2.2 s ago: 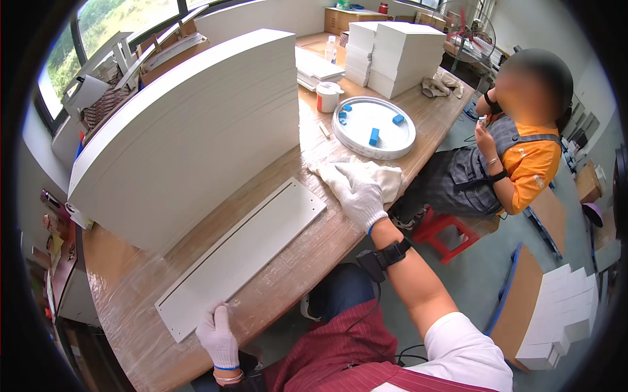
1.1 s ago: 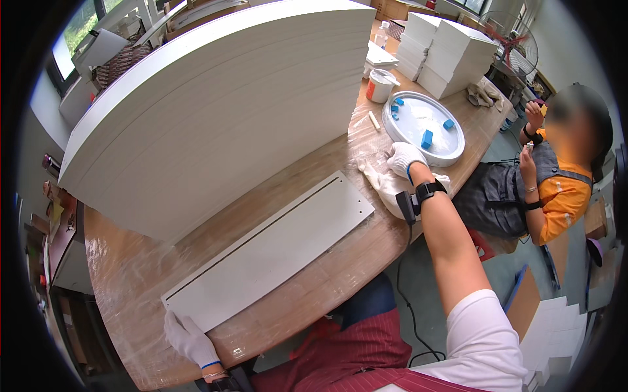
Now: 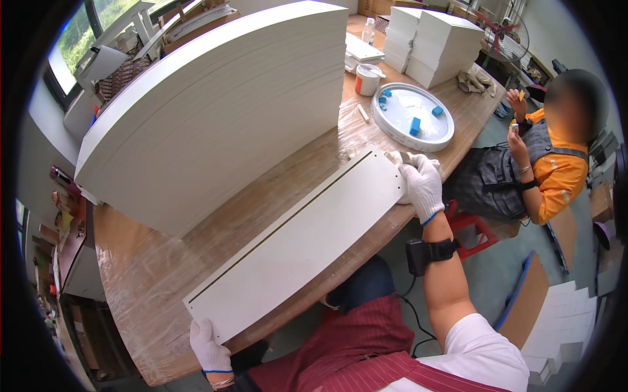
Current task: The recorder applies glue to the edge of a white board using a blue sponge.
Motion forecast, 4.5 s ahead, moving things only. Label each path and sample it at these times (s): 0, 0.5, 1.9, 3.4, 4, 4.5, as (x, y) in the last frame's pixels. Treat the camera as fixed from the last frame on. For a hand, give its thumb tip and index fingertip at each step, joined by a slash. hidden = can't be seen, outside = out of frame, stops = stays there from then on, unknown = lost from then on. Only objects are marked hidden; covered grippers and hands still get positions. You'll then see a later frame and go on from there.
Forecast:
long white grooved board: (302, 245) (302, 254) (271, 282) (250, 288) (247, 290) (259, 286)
small metal scraper blade: (400, 163) (376, 167) (286, 230) (210, 305) (225, 317) (249, 345)
left hand: (202, 319)/(205, 311) (226, 322)/(217, 305) (235, 338)/(219, 301) (233, 337)/(219, 298) (190, 326)/(216, 297) (181, 329)/(216, 296)
right hand: (399, 168)/(398, 165) (376, 172)/(376, 168) (288, 239)/(289, 231) (220, 311)/(210, 304) (239, 322)/(231, 317) (264, 342)/(257, 338)

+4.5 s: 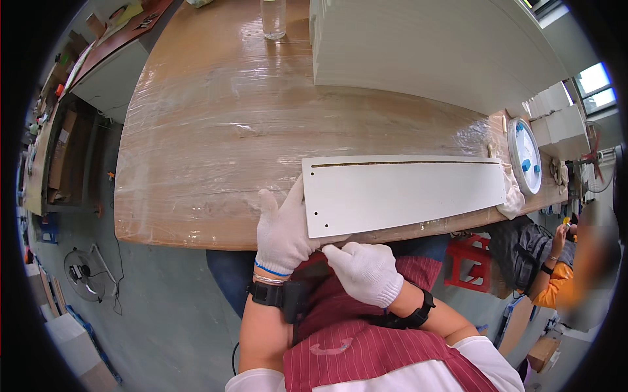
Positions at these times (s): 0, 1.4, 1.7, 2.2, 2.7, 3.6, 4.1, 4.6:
long white grooved board: (412, 194) (362, 199) (354, 205) (358, 207) (363, 201) (346, 210) (356, 207) (363, 207)
small metal scraper blade: (320, 249) hidden (457, 162) (419, 158) hidden hidden (417, 188) (489, 202)
left hand: (252, 189)/(320, 171) (204, 213)/(209, 233) (206, 214)/(209, 237) (202, 216)/(208, 234) (199, 216)/(205, 231) (195, 221)/(202, 231) (194, 218)/(200, 228) (200, 218)/(208, 232)
right hand: (344, 254)/(339, 246) (358, 213)/(351, 196) (453, 173)/(454, 165) (421, 173)/(419, 163) (382, 213)/(380, 193) (379, 179)/(378, 167) (422, 209)/(425, 197) (482, 202)/(484, 198)

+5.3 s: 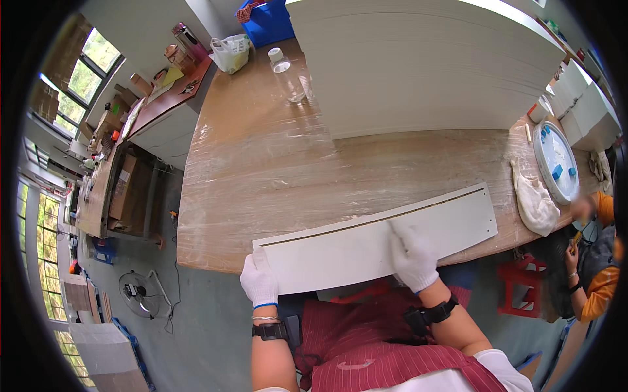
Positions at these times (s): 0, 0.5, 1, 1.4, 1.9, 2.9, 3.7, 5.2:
long white grooved board: (376, 245) (379, 244) (380, 243) (376, 246) (387, 242) (397, 232) (393, 226) (395, 211)
small metal scraper blade: (391, 223) (274, 257) (299, 231) (434, 193) (508, 215) (350, 246) (496, 200) (543, 257)
left hand: (258, 246)/(264, 259) (260, 247)/(268, 253) (261, 251)/(271, 253) (256, 250)/(270, 255) (254, 273)/(245, 250) (270, 244)/(288, 240) (263, 242)/(281, 242) (274, 242)/(275, 234)
right hand: (395, 243)/(391, 226) (299, 265)/(293, 255) (311, 246)/(305, 232) (435, 205)/(437, 194) (506, 222)/(510, 216) (369, 257)/(362, 242) (495, 208)/(496, 202) (542, 268)/(545, 260)

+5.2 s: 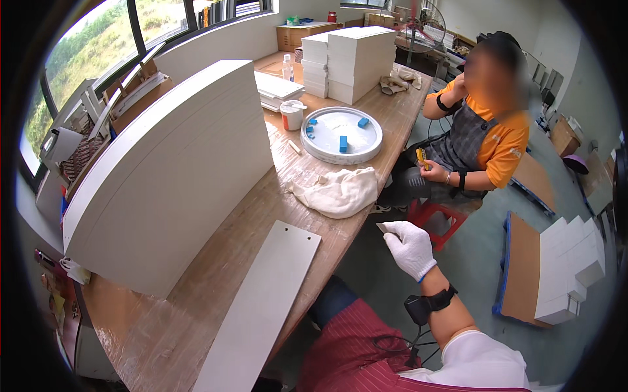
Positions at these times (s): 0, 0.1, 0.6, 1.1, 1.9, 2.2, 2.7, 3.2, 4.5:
long white grooved board: (257, 309) (262, 308) (258, 306) (254, 318) (270, 322) (272, 317) (268, 318) (265, 311) (264, 318)
small metal scraper blade: (382, 227) (386, 227) (382, 206) (352, 206) (271, 232) (339, 218) (315, 216) (298, 218) (309, 251)
right hand: (390, 234)/(388, 226) (391, 234)/(389, 225) (388, 215)/(386, 205) (364, 215)/(358, 206) (274, 238)/(274, 230) (335, 223)/(336, 217) (313, 221)/(316, 217) (299, 224)/(300, 219) (315, 257)/(312, 251)

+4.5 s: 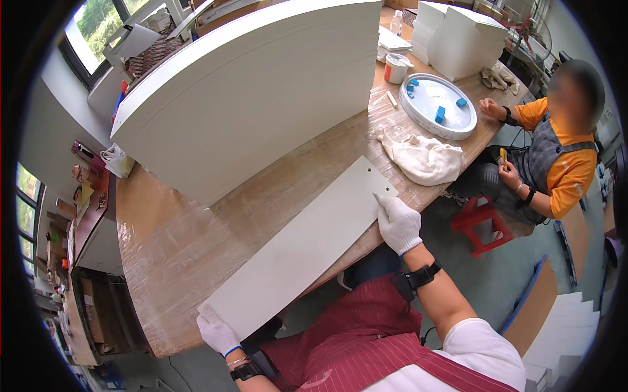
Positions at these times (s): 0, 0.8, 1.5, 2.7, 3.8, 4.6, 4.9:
long white grooved board: (302, 251) (309, 247) (301, 254) (318, 233) (304, 243) (308, 239) (308, 233)
small metal scraper blade: (378, 198) (382, 182) (269, 238) (174, 300) (320, 242) (319, 244) (326, 246)
left hand: (202, 305)/(213, 316) (199, 309)/(217, 295) (202, 315)/(222, 294) (199, 307)/(219, 289) (203, 306)/(218, 290) (171, 292)/(168, 280) (253, 281)/(223, 262)
right hand: (382, 206)/(381, 199) (386, 187)/(382, 179) (274, 251)/(272, 241) (185, 307)/(181, 299) (326, 248)/(322, 243) (327, 252)/(323, 247) (324, 260)/(319, 248)

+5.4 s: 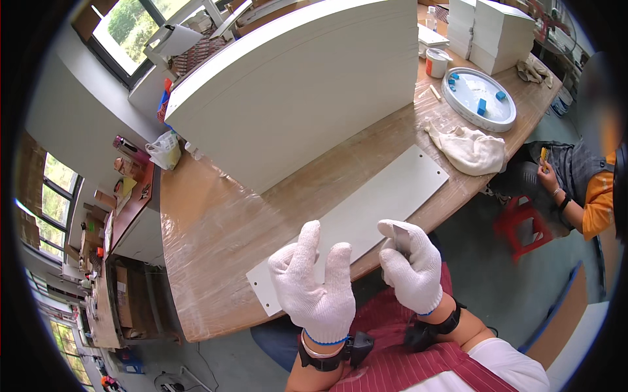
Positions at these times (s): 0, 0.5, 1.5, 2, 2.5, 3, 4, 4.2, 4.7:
long white grooved board: (353, 223) (353, 223) (356, 241) (352, 238) (351, 238) (350, 239) (349, 240) (345, 239) (346, 235)
small metal scraper blade: (400, 235) (383, 194) (301, 235) (261, 274) (275, 306) (277, 317) (438, 170) (391, 196) (376, 169)
left hand: (342, 250)/(308, 229) (253, 315)/(238, 309) (272, 318)/(271, 307) (243, 311)/(270, 286) (243, 311)/(271, 283) (247, 312)/(265, 285) (262, 308)/(261, 294) (258, 307)/(258, 294) (251, 306)/(257, 296)
right hand: (381, 257)/(379, 227) (389, 203)/(387, 198) (307, 242)/(310, 236) (272, 282)/(267, 274) (289, 312)/(278, 304) (289, 323)/(278, 317) (439, 176)/(441, 170) (405, 200)/(402, 191) (391, 178)/(388, 170)

